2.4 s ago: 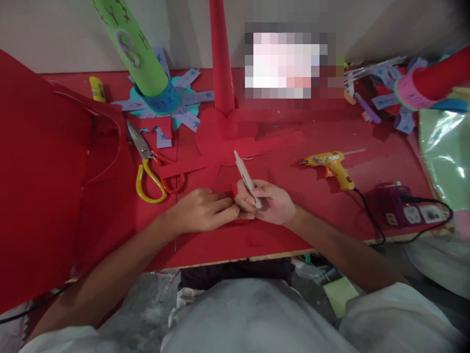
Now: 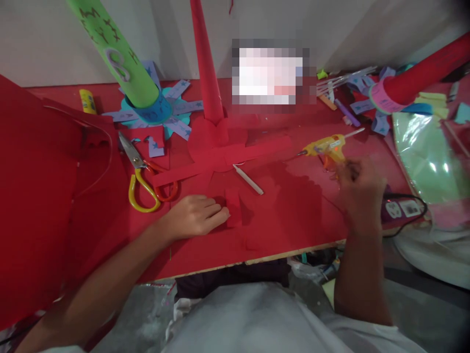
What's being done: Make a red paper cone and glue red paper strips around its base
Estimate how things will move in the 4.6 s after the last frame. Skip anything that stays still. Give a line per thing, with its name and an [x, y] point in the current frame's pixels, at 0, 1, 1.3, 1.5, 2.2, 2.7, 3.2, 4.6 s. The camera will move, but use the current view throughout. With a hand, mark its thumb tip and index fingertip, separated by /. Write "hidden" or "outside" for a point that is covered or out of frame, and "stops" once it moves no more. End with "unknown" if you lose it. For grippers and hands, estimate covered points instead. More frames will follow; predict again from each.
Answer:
yellow hot glue gun: [329, 148] [303, 150] stops
left hand: [222, 210]/[221, 216] [222, 210]/[222, 215] [222, 210]/[221, 216] [222, 210]/[221, 216] [223, 209]/[231, 209] [229, 220]/[238, 215] [213, 203]/[231, 199] [223, 199]/[222, 201]
right hand: [337, 168]/[343, 165] [312, 170]/[309, 159] [306, 169]/[305, 159] [308, 164]/[309, 154] [241, 189]/[234, 193] [243, 187]/[234, 191] [245, 183]/[238, 172] [230, 201]/[227, 199]

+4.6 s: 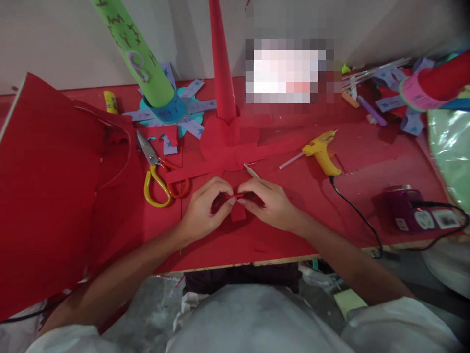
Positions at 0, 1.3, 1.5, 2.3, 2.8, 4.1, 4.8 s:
short red paper strip: [238, 206] [233, 197] [233, 198] [237, 182] [243, 191] [249, 182] [249, 179]
left hand: [233, 198]/[232, 200] [226, 183]/[219, 184] [230, 187]/[224, 187] [237, 196]/[233, 200] [243, 206]/[234, 212] [244, 200]/[228, 211] [238, 193]/[230, 208]
right hand: [240, 200]/[237, 198] [244, 192]/[243, 187] [233, 201]/[237, 198] [240, 192]/[246, 199] [246, 186]/[250, 191] [256, 175]/[263, 187] [257, 172]/[263, 188]

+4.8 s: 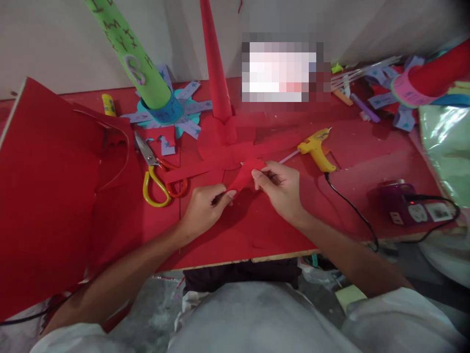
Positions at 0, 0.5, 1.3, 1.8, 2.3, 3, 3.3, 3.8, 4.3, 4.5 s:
white pen-shaped craft knife: [247, 170] [247, 170] [247, 170] [247, 170] [247, 170] [247, 170] [244, 172] [248, 173] [238, 179] [235, 178]
short red paper strip: [245, 176] [243, 175] [246, 172] [243, 179] [257, 167] [238, 189] [183, 146] [182, 152] stops
left hand: [234, 191]/[228, 206] [233, 192]/[225, 199] [228, 183]/[229, 195] [238, 192]/[229, 200] [228, 185]/[227, 197] [239, 200]/[235, 196] [180, 157]/[179, 161] [207, 173]/[209, 166] [235, 194]/[232, 195] [225, 191]/[224, 195]
right hand: [252, 169]/[259, 186] [251, 167]/[255, 179] [256, 166]/[257, 175] [253, 174]/[254, 184] [268, 162]/[271, 174] [245, 184]/[247, 189] [253, 173]/[248, 173] [253, 179]/[241, 167] [240, 189]/[227, 179] [240, 191]/[223, 183]

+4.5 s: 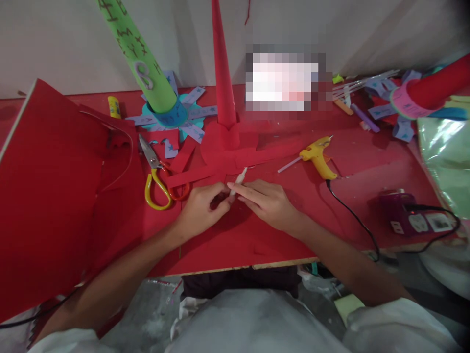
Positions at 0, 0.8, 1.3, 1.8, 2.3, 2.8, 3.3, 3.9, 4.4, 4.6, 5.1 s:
white pen-shaped craft knife: [238, 182] [183, 157] stops
yellow hot glue gun: [317, 154] [317, 154] [316, 150] [319, 141] [305, 157] [279, 185] [272, 185] [274, 190] [277, 190] [276, 189] [271, 188]
wide red paper strip: [225, 226] [225, 226] [225, 226] [225, 226] [225, 226] [228, 224] [231, 213] stops
left hand: [228, 195]/[227, 200] [221, 193]/[234, 184] [222, 200]/[232, 201] [213, 182]/[207, 181] [220, 204]/[232, 206] [236, 219]/[248, 211] [233, 212]/[236, 209] [234, 213]/[237, 202] stops
right hand: [243, 196]/[226, 187] [255, 196]/[238, 194] [314, 162]/[323, 156] [318, 161]/[327, 145] [294, 170]/[300, 159] [274, 192]/[274, 186] [269, 190]/[272, 187] [274, 192]/[276, 190] [279, 192]/[284, 193] [278, 191]/[283, 193] [273, 190]/[279, 192]

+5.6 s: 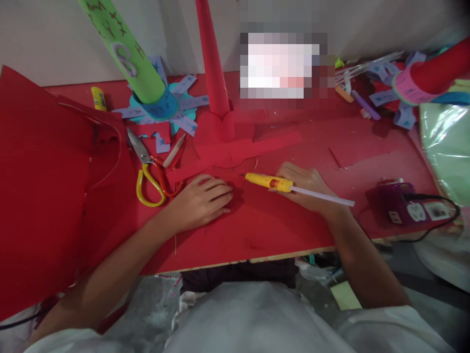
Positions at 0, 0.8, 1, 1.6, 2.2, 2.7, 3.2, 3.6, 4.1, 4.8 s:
yellow hot glue gun: [273, 182] [304, 143] [314, 139] [329, 141] stops
wide red paper strip: [230, 209] [229, 209] [229, 209] [229, 208] [230, 202] [231, 201] [233, 194] [227, 195] [234, 184] [230, 189]
left hand: [229, 207]/[233, 197] [228, 207]/[234, 197] [228, 206]/[234, 197] [228, 206]/[232, 196] [219, 198]/[233, 194] [220, 198]/[232, 194] [220, 203]/[233, 194] [215, 195]/[230, 190] [214, 194]/[232, 188] [215, 192]/[226, 189]
right hand: [275, 184]/[280, 186] [302, 159]/[304, 146] [316, 157]/[316, 138] [331, 152]/[340, 141] [219, 253]/[212, 246] [215, 261]/[211, 244] [224, 227]/[209, 231] [232, 197]/[227, 190] [240, 188]/[235, 186] [234, 194]/[232, 195]

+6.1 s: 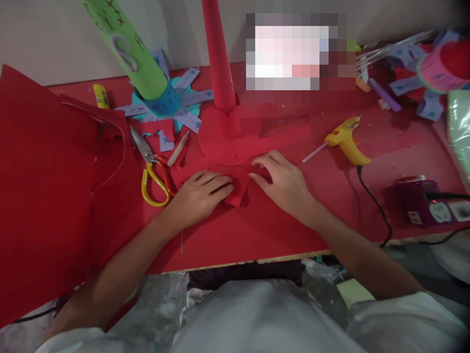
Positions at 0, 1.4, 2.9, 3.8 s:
left hand: [220, 191]/[233, 190] [219, 190]/[233, 188] [230, 185]/[222, 190] [241, 208]/[238, 200]
right hand: [255, 173]/[253, 170] [256, 170]/[251, 174] [238, 177]/[243, 183] [249, 175]/[250, 179]

